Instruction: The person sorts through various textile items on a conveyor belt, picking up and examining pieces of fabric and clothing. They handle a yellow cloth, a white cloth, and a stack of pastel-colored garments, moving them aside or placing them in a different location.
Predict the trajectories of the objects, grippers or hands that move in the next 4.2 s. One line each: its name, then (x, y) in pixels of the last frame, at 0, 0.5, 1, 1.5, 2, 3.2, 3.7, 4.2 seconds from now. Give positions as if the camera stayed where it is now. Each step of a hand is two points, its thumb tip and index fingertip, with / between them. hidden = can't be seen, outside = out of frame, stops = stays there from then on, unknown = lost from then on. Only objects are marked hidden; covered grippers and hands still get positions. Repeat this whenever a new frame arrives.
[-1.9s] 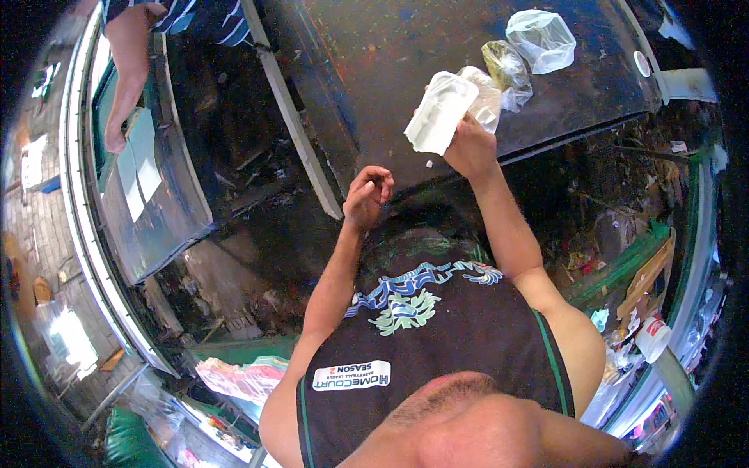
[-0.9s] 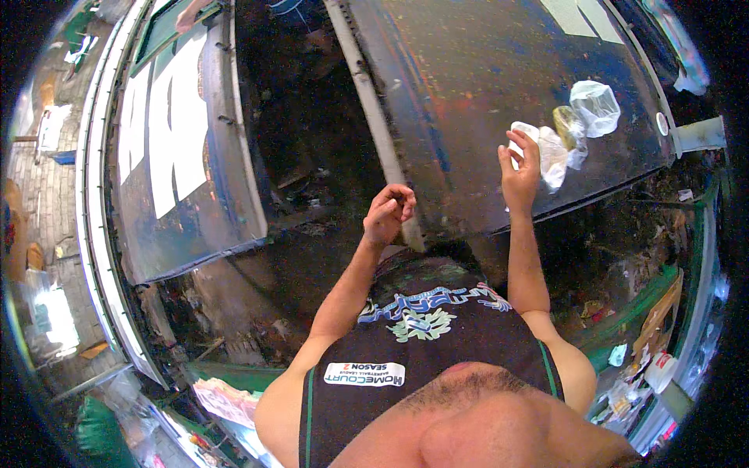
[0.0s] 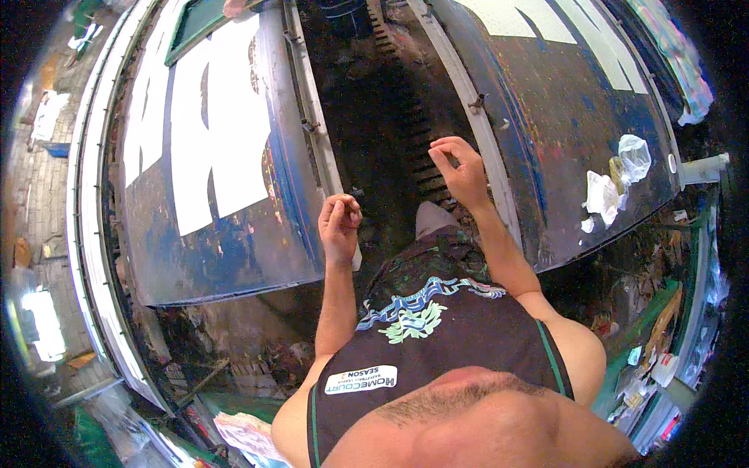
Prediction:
left hand: (338, 202)/(347, 199) (329, 100)/(335, 98) (341, 31)/(346, 31) outside outside (390, 76)/(397, 77) (500, 157)/(502, 162) (582, 275)/(579, 278)
right hand: (434, 152)/(437, 151) (400, 52)/(400, 49) (402, 23)/(399, 21) outside outside (434, 100)/(432, 94) (514, 192)/(514, 179) (583, 300)/(586, 292)

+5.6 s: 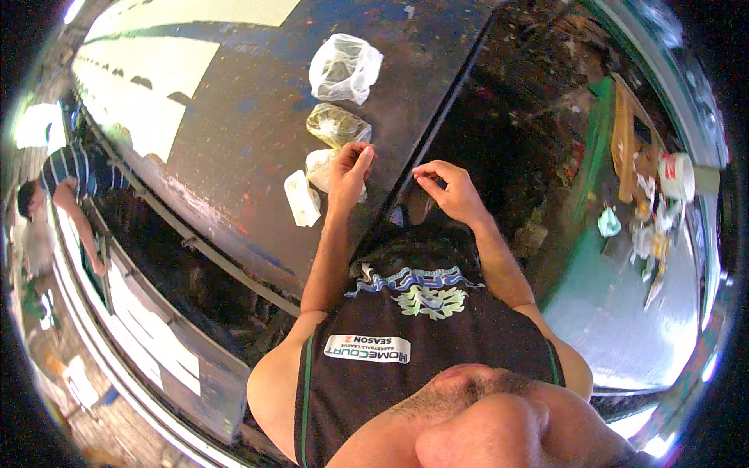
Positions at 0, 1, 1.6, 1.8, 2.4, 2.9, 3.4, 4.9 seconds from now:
clear bag of leaf-wrapped rolls: (338, 125) (351, 137) (370, 130) (383, 128) (386, 129) (378, 116) (371, 120) (360, 109)
rice cake in yellow-green leaf wrapper: hidden hidden hidden hidden hidden hidden (373, 126) (354, 118)
left hand: (370, 149)/(372, 150) (346, 151)/(339, 136) (360, 134)/(346, 131) (376, 130)/(370, 126) (381, 127)/(380, 121) (383, 124)/(372, 136) (351, 139)/(350, 165) (352, 134)/(345, 123)
right hand: (421, 180)/(418, 173) (354, 127)/(345, 127) (371, 115)/(371, 112) (382, 114)/(380, 110) (382, 121)/(382, 118) (401, 130)/(391, 119) (408, 110)/(403, 105) (392, 120)/(384, 107)

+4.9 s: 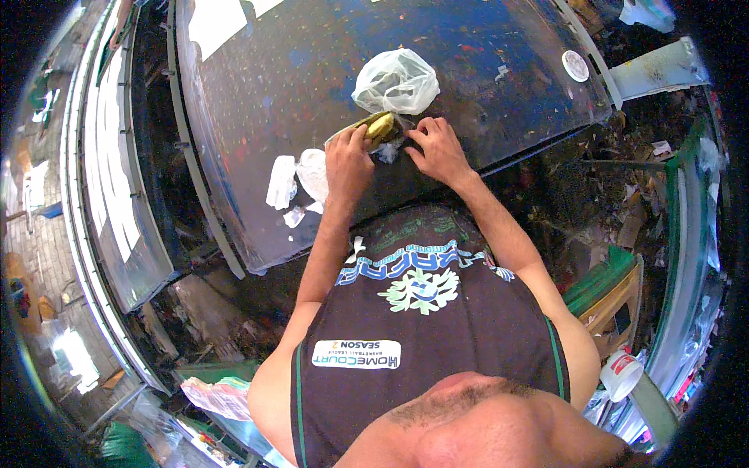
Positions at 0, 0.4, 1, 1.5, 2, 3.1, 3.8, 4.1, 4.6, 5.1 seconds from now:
clear bag of leaf-wrapped rolls: (374, 132) (377, 129) (377, 91) stops
rice cake in yellow-green leaf wrapper: (376, 128) (350, 116) (383, 155) (409, 142) (402, 122) (415, 161) (428, 166) (433, 168) (443, 170) (428, 167)
left hand: (365, 142)/(364, 127) (341, 121)/(344, 113) (381, 149)/(384, 149) (393, 150)/(404, 137) (405, 139)/(408, 119) (417, 167)/(408, 129) (430, 188)/(421, 137) (432, 191)/(425, 137) (438, 195)/(436, 143) (432, 184)/(419, 142)
right hand: (412, 150)/(412, 134) (408, 137)/(409, 115) (413, 147)/(398, 135) (449, 118)/(434, 114) (423, 144)/(428, 129) (443, 145)/(441, 137) (442, 154)/(443, 147) (440, 169)/(441, 157) (454, 169)/(454, 159) (435, 161)/(438, 149)

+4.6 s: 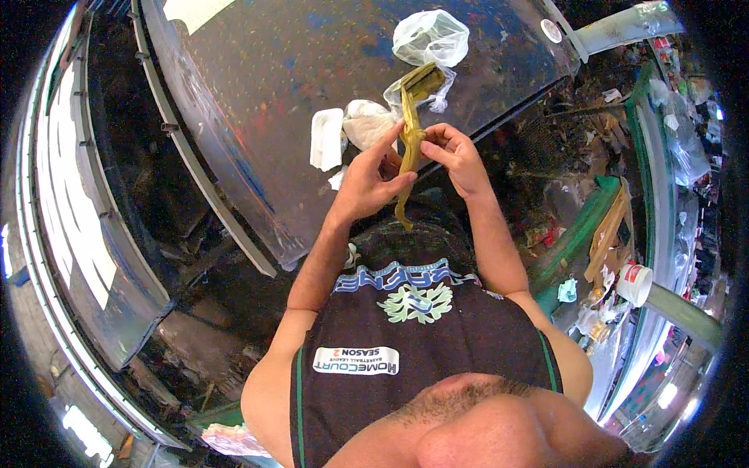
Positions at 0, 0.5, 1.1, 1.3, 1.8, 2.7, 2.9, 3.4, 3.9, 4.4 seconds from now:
rice cake in yellow-green leaf wrapper: (411, 150) (393, 148) (368, 141) (370, 151) (376, 154) (393, 159) (386, 158) (379, 169) (392, 160) (408, 152)
left hand: (411, 178)/(399, 121) (402, 167)/(379, 123) (375, 179)/(373, 141) (372, 181)/(375, 141) (363, 156)/(362, 141) (365, 152)/(385, 149) (355, 153)/(376, 149) (345, 164)/(367, 157) (356, 159)/(380, 148) (386, 157)/(389, 134)
right hand: (423, 146)/(420, 134) (400, 140)/(400, 126) (379, 156)/(380, 143) (381, 155)/(382, 146) (389, 137)/(378, 135) (417, 136)/(398, 131) (413, 134)/(393, 128) (402, 129)/(382, 126) (418, 122)/(400, 115) (438, 121)/(420, 107)

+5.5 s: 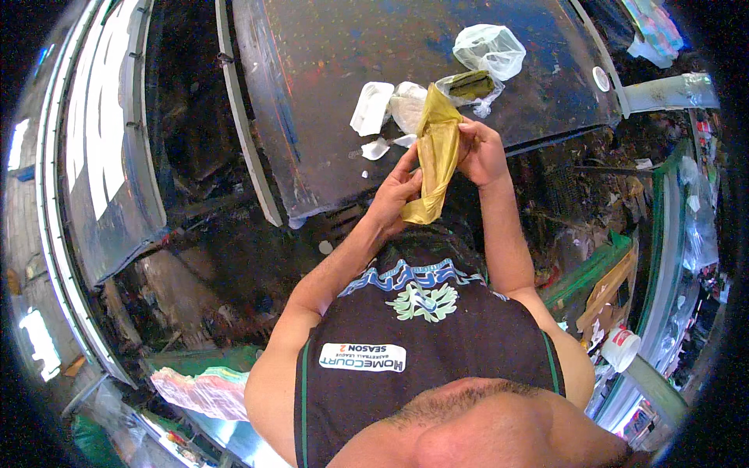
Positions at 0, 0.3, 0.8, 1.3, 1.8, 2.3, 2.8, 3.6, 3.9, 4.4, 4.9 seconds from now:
rice cake in yellow-green leaf wrapper: (435, 156) (426, 154) (444, 150) (425, 134) (414, 141) (417, 159) (433, 189) (432, 211) (439, 191) (457, 170) (465, 167)
left hand: (424, 173)/(422, 144) (412, 170)/(405, 138) (430, 168)/(430, 136) (407, 165)/(397, 120) (404, 167)/(395, 127) (407, 179)/(410, 141) (414, 193)/(434, 167) (421, 206)/(439, 195) (428, 180)/(435, 177) (427, 167)/(450, 159) (443, 197)/(469, 158)
right hand: (468, 123)/(440, 112) (463, 115)/(434, 109) (451, 89)/(446, 94) (469, 73)/(448, 69) (453, 76)/(428, 74) (460, 109)/(446, 104) (462, 124)/(435, 115) (435, 150)/(424, 139) (454, 131)/(445, 120) (501, 102)/(494, 87) (477, 77)/(467, 63)

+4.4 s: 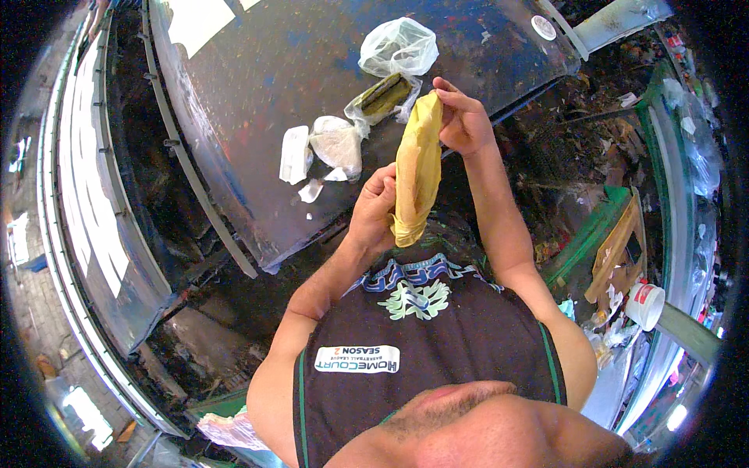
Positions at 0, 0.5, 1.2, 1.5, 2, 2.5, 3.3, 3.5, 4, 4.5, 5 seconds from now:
rice cake in yellow-green leaf wrapper: (417, 171) (420, 167) (405, 160) (422, 171) (449, 191) (475, 212) (405, 252) (393, 266) (386, 255) (394, 226) (397, 163)
left hand: (384, 178)/(406, 163) (399, 204)/(419, 158) (385, 195)/(395, 161) (401, 207)/(414, 169) (429, 227)/(448, 187) (455, 258)/(484, 226) (425, 297)/(441, 261) (418, 297)/(431, 258) (407, 304)/(419, 258) (390, 275)/(391, 225) (396, 193)/(376, 159)
right hand: (443, 91)/(433, 79) (411, 76)/(399, 66) (403, 79)/(397, 73) (423, 90)/(418, 84) (457, 111)/(456, 103) (477, 120)/(480, 113) (336, 160)/(334, 147) (321, 185)/(314, 173) (332, 153)/(326, 144) (394, 129)/(384, 127) (434, 127)/(425, 127)

